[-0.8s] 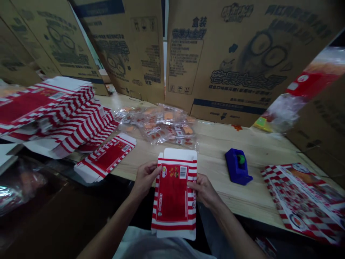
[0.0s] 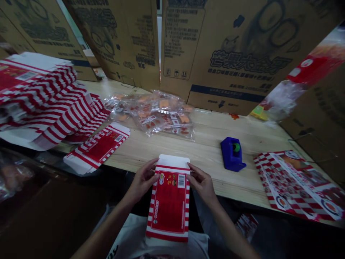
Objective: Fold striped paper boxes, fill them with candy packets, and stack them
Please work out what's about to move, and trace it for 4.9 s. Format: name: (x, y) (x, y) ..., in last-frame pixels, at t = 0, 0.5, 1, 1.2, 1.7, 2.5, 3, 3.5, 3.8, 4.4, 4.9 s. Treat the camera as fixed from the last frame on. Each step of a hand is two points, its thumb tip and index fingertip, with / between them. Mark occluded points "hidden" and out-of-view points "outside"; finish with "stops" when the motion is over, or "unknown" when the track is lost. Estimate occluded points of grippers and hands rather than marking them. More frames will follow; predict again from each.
red striped paper box: (170, 199) (169, 203) (167, 209) (169, 209) (170, 207) (172, 209) (174, 203) (164, 189) (156, 197) (160, 202) (156, 163)
left hand: (160, 174)/(160, 159) (162, 168)/(160, 163) (162, 174)/(160, 176) (163, 175)/(163, 174) (165, 172)/(163, 173) (165, 176)/(162, 176) (170, 175)/(167, 170) (176, 158)/(172, 156) (181, 171)/(180, 170) (178, 180)/(179, 179) (136, 157)/(130, 153)
right hand: (188, 175)/(187, 164) (186, 172)/(187, 162) (183, 178)/(182, 180) (183, 178)/(184, 176) (184, 175)/(187, 176) (196, 178)/(194, 174) (243, 157)/(241, 161) (243, 170)/(241, 174) (191, 178)/(194, 182) (183, 189)/(177, 189) (180, 119)/(182, 119)

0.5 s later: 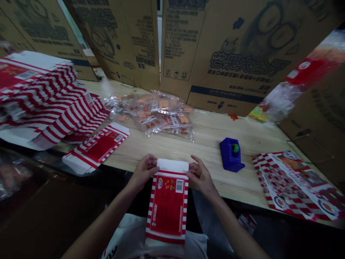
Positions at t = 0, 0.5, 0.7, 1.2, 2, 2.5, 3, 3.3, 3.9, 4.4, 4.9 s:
red striped paper box: (169, 203) (167, 209) (168, 209) (170, 208) (171, 209) (173, 203) (164, 190) (156, 197) (159, 202) (155, 163) (156, 161)
clear candy packet: (175, 122) (175, 122) (175, 122) (175, 122) (175, 122) (175, 122) (175, 122) (175, 122) (175, 122) (174, 120) (185, 145)
left hand: (161, 168)/(159, 163) (161, 174)/(159, 176) (162, 175)/(162, 175) (164, 173)/(162, 174) (164, 176)/(161, 176) (169, 175)/(166, 170) (176, 158)/(171, 157) (181, 171)/(179, 170) (178, 180)/(178, 179) (135, 157)/(129, 154) (155, 181)/(167, 152)
right hand: (186, 172)/(186, 162) (183, 178)/(181, 181) (182, 178)/(183, 176) (183, 175)/(187, 176) (195, 178)/(193, 174) (241, 157)/(239, 161) (241, 170)/(239, 174) (190, 178)/(193, 183) (182, 189)/(176, 189) (179, 119)/(182, 120) unknown

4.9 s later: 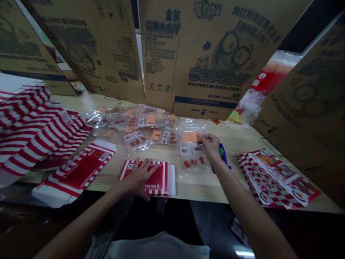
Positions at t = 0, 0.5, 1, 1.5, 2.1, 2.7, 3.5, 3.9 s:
red striped paper box: (147, 178) (147, 180) (147, 182) (152, 174) (165, 215) (165, 235) (166, 241) (166, 239)
clear candy packet: (175, 155) (193, 188) (186, 177) (173, 164) hidden hidden hidden hidden
left hand: (148, 200)/(157, 166) (153, 196)/(158, 166) (155, 201)/(158, 168) (164, 188)/(154, 160) (156, 198)/(149, 175) (155, 198)/(154, 202) (156, 200)/(157, 200) (156, 195)/(155, 199)

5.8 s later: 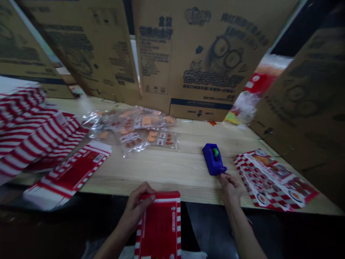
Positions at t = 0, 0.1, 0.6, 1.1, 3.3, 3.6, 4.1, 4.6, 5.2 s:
red striped paper box: (160, 227) (158, 234) (160, 240) (160, 239) hidden hidden hidden hidden hidden
red striped paper box: (72, 173) (72, 173) (72, 173) (72, 173) (105, 168) (129, 184) (139, 184) (150, 173) (147, 175)
left hand: (153, 194)/(152, 199) (153, 196)/(153, 199) (158, 198)/(158, 201) (157, 212)/(158, 196) (111, 189)/(93, 149) (132, 207)/(128, 166) (139, 207)/(139, 171) (146, 194)/(131, 164) (149, 193)/(130, 165)
right hand: (221, 175)/(224, 178) (220, 175)/(223, 179) (160, 204)/(168, 195) (163, 198)/(162, 200) (161, 179)/(162, 164) (156, 166)/(159, 162) (162, 177)/(168, 158) (153, 194)/(156, 177) (152, 189)/(153, 176)

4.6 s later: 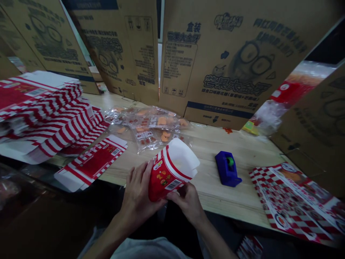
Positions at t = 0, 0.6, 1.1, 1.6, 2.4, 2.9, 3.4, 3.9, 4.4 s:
red striped paper box: (167, 173) (165, 174) (164, 181) (174, 178) (167, 216) (168, 219) (169, 223) (174, 222) (174, 222)
left hand: (161, 192)/(151, 161) (164, 192)/(149, 162) (155, 180)/(156, 175) (158, 188)/(161, 184) (158, 187)/(157, 177) (161, 183)/(160, 177) (163, 188)/(163, 191) (165, 186)/(165, 190) (167, 192)/(166, 196)
right hand: (169, 193)/(172, 178) (169, 189)/(170, 176) (177, 176)/(176, 173) (184, 173)/(184, 168) (181, 191)/(182, 178) (186, 188)/(185, 178) (186, 195)/(186, 197) (187, 191)/(190, 192) (189, 198)/(189, 200)

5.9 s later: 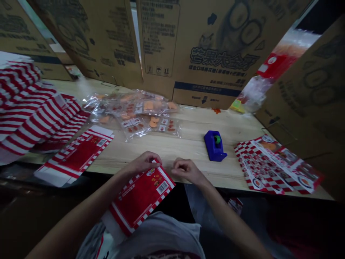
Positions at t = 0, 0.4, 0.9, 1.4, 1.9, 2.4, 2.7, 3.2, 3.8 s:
red striped paper box: (140, 199) (138, 199) (140, 159) (141, 163) (134, 164) (139, 163) (139, 165) (139, 166) (143, 164)
clear candy packet: (164, 126) (164, 126) (163, 124) (183, 146) (185, 151) (188, 162) (181, 162) (177, 164) hidden
left hand: (162, 166)/(162, 166) (158, 170)/(159, 171) (113, 153)/(110, 154) (140, 178)/(146, 149) (139, 182)/(142, 152) (147, 179)/(145, 151) (148, 181)/(148, 152) (148, 184)/(149, 152) (150, 180)/(151, 152)
right hand: (173, 171)/(178, 174) (159, 180)/(163, 174) (161, 137)/(162, 126) (181, 153)/(181, 149) (181, 132)/(180, 134) (178, 144)/(172, 142) (168, 156)/(162, 155) (183, 151)/(180, 148) (166, 161)/(168, 152)

